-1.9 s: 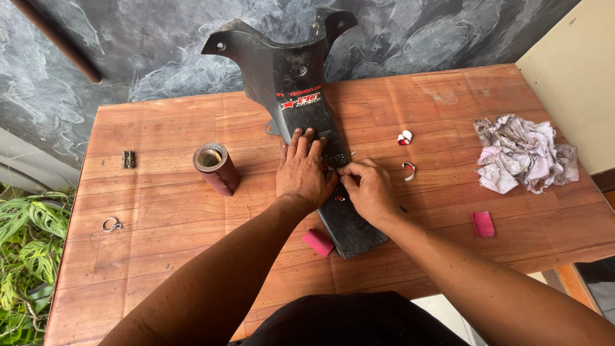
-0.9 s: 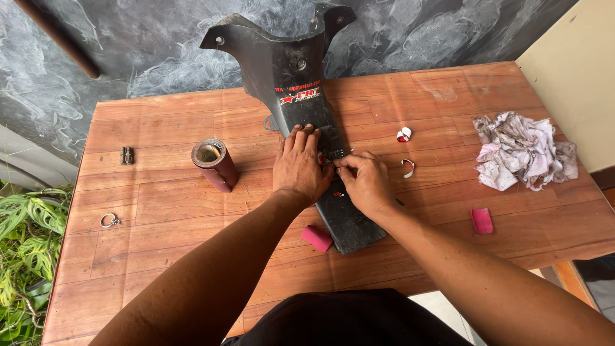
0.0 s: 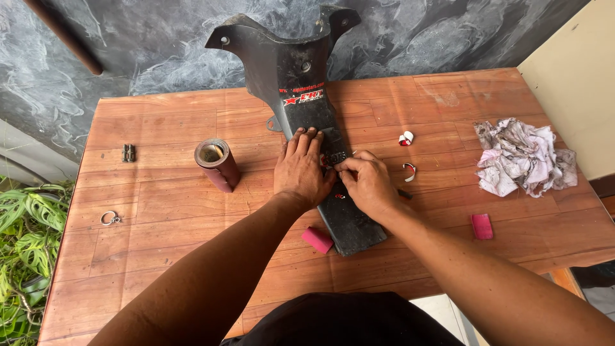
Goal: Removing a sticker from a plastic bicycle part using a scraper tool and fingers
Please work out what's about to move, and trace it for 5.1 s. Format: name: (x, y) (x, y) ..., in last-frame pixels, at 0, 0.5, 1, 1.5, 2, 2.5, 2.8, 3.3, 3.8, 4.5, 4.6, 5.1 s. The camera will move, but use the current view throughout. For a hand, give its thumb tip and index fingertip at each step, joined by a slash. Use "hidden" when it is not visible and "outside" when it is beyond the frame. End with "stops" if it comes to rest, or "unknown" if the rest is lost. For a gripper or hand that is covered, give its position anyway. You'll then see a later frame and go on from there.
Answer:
orange utility knife: (367, 179) (370, 175) (363, 179) (353, 160) (364, 168) (361, 172) (356, 183) (358, 175) (362, 177) (361, 171) stops
right hand: (342, 171)/(336, 168) (344, 171)/(340, 167) (340, 163)/(334, 159) (345, 159)/(342, 153) (353, 166)/(348, 161) (333, 173)/(328, 173) (332, 173)/(326, 167) (339, 173)/(334, 169) (336, 171)/(331, 168) (339, 168)/(336, 163) stops

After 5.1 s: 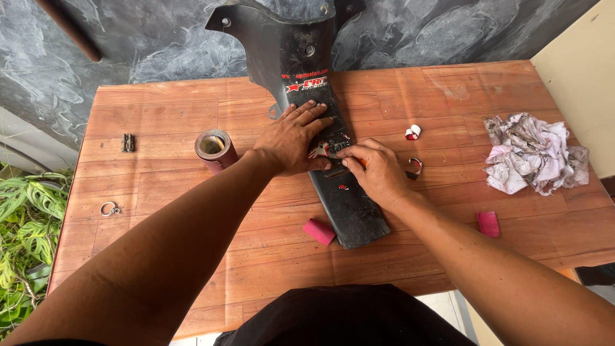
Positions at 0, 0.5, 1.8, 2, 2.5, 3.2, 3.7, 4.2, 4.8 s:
left hand: (331, 168)/(332, 119) (332, 169)/(324, 116) (332, 162)/(323, 116) (331, 160)/(324, 116) (333, 164)/(325, 118) (333, 159)/(325, 120) (330, 155)/(324, 120) stops

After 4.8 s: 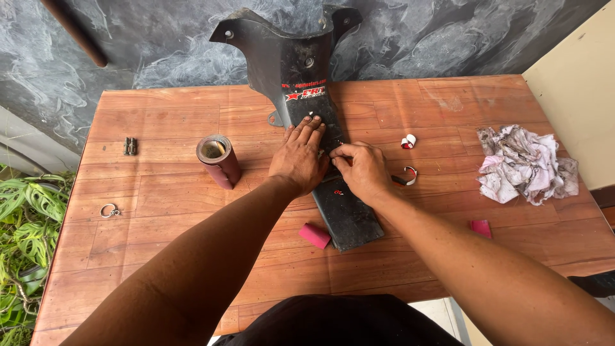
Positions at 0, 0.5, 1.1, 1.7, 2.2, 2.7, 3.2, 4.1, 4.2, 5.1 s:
left hand: (327, 161)/(323, 128) (331, 167)/(326, 130) (333, 162)/(325, 130) (328, 159)/(324, 129) (332, 164)/(324, 128) (326, 157)/(325, 129) (327, 159)/(326, 129) (334, 156)/(339, 145) (329, 153)/(332, 147) (319, 159)/(316, 127)
right hand: (335, 159)/(331, 155) (340, 164)/(336, 159) (337, 157)/(334, 152) (336, 157)/(331, 154) (338, 162)/(333, 157) (335, 154)/(331, 150) (341, 161)/(337, 156) (343, 153)/(340, 151) (344, 151)/(341, 150) (343, 157)/(341, 143)

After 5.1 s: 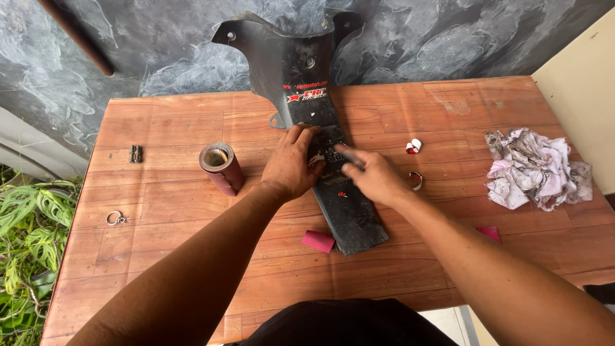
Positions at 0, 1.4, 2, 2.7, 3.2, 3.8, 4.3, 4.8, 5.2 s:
left hand: (322, 165)/(318, 133) (330, 175)/(316, 130) (331, 170)/(319, 135) (330, 169)/(319, 134) (327, 168)/(318, 135) (329, 170)/(318, 135) (328, 169)/(318, 134) (328, 175)/(318, 134) (329, 175)/(317, 136)
right hand: (346, 163)/(343, 148) (353, 171)/(341, 151) (340, 167)/(336, 165) (336, 168)/(332, 165) (336, 166)/(330, 164) (337, 165)/(328, 163) (333, 168)/(329, 165) (335, 168)/(324, 155) (335, 169)/(330, 164)

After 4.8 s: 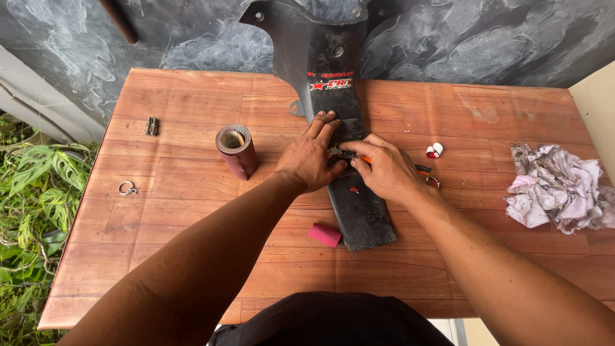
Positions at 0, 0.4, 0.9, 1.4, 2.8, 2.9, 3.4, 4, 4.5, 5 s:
left hand: (345, 166)/(339, 123) (346, 167)/(339, 125) (346, 163)/(340, 124) (343, 157)/(339, 123) (346, 149)/(345, 143) (345, 146)/(344, 142) (346, 148)/(346, 142) (346, 148)/(340, 117) (346, 148)/(342, 138) (346, 143)/(343, 136)
right hand: (354, 160)/(344, 146) (353, 161)/(349, 155) (356, 156)/(352, 155) (351, 153)/(348, 152) (357, 145)/(356, 144) (355, 146)/(355, 146) (356, 146)/(356, 145) (356, 148)/(356, 148) (355, 144)/(354, 145) (356, 141)/(356, 141)

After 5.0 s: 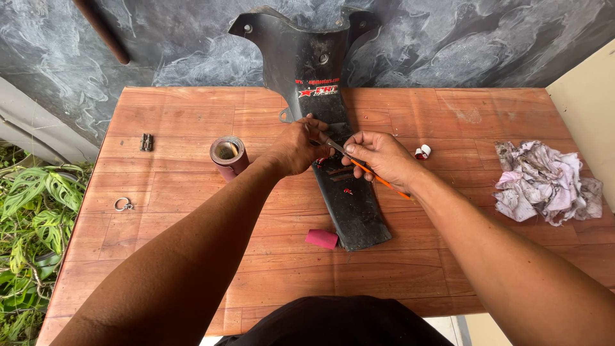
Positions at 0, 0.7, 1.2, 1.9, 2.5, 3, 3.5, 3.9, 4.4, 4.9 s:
orange utility knife: (369, 172) (378, 175) (377, 173) (376, 176) (381, 181) (377, 180) (361, 164) (365, 165) (368, 162) (368, 167)
left hand: (337, 151)/(334, 144) (337, 132)/(338, 133) (341, 138)/(344, 138) (330, 138)/(334, 142) (311, 133)/(316, 132) (342, 163)/(330, 127) (328, 150)/(328, 121) (325, 154)/(329, 123) (328, 162)/(327, 127) (329, 161)/(328, 125)
right hand: (347, 148)/(347, 148) (359, 137)/(357, 137) (356, 146)/(357, 147) (350, 144)/(351, 147) (356, 152)/(359, 147) (357, 152)/(359, 147) (354, 164)/(348, 149) (349, 162)/(342, 153) (346, 161)/(340, 157) (344, 161)/(339, 157)

